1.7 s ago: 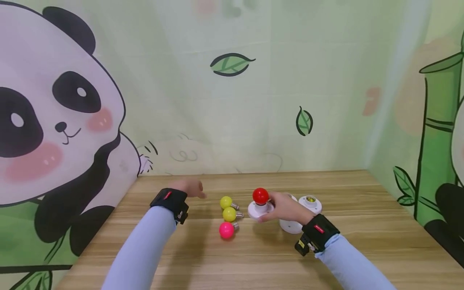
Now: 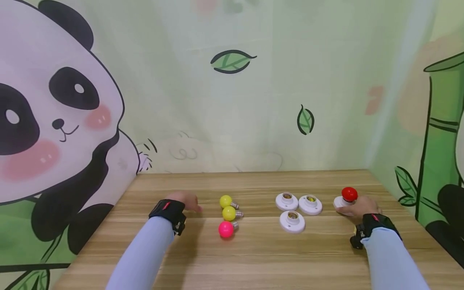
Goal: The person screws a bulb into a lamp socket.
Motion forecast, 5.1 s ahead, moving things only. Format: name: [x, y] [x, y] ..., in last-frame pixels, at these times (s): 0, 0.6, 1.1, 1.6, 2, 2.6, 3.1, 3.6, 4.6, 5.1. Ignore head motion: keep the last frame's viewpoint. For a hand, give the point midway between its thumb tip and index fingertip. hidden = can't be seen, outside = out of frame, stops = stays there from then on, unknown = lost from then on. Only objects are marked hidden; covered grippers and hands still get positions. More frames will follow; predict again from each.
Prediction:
white lamp socket: [292, 221] [292, 221] [292, 221] [292, 221] [292, 221] [289, 221] [281, 202] [260, 156] [254, 192] [256, 192]
left hand: [198, 204] [199, 204] [199, 203] [198, 204] [198, 204] [199, 205] [199, 204] [197, 203] [210, 188] [229, 223]
right hand: [336, 201] [340, 176] [312, 131] [296, 204] [291, 206] [281, 217] [275, 196] [253, 156] [247, 189] [249, 189]

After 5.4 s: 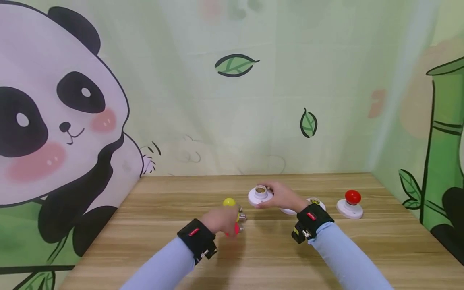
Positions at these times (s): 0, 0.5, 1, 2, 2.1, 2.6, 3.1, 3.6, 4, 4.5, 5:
pink light bulb: [234, 230] [247, 174] [258, 179] [259, 182] [259, 182] [261, 183] [261, 185] stops
left hand: [233, 221] [245, 171] [256, 176] [257, 175] [256, 175] [257, 180] [257, 180] [257, 177] [258, 182] [258, 183] [256, 177]

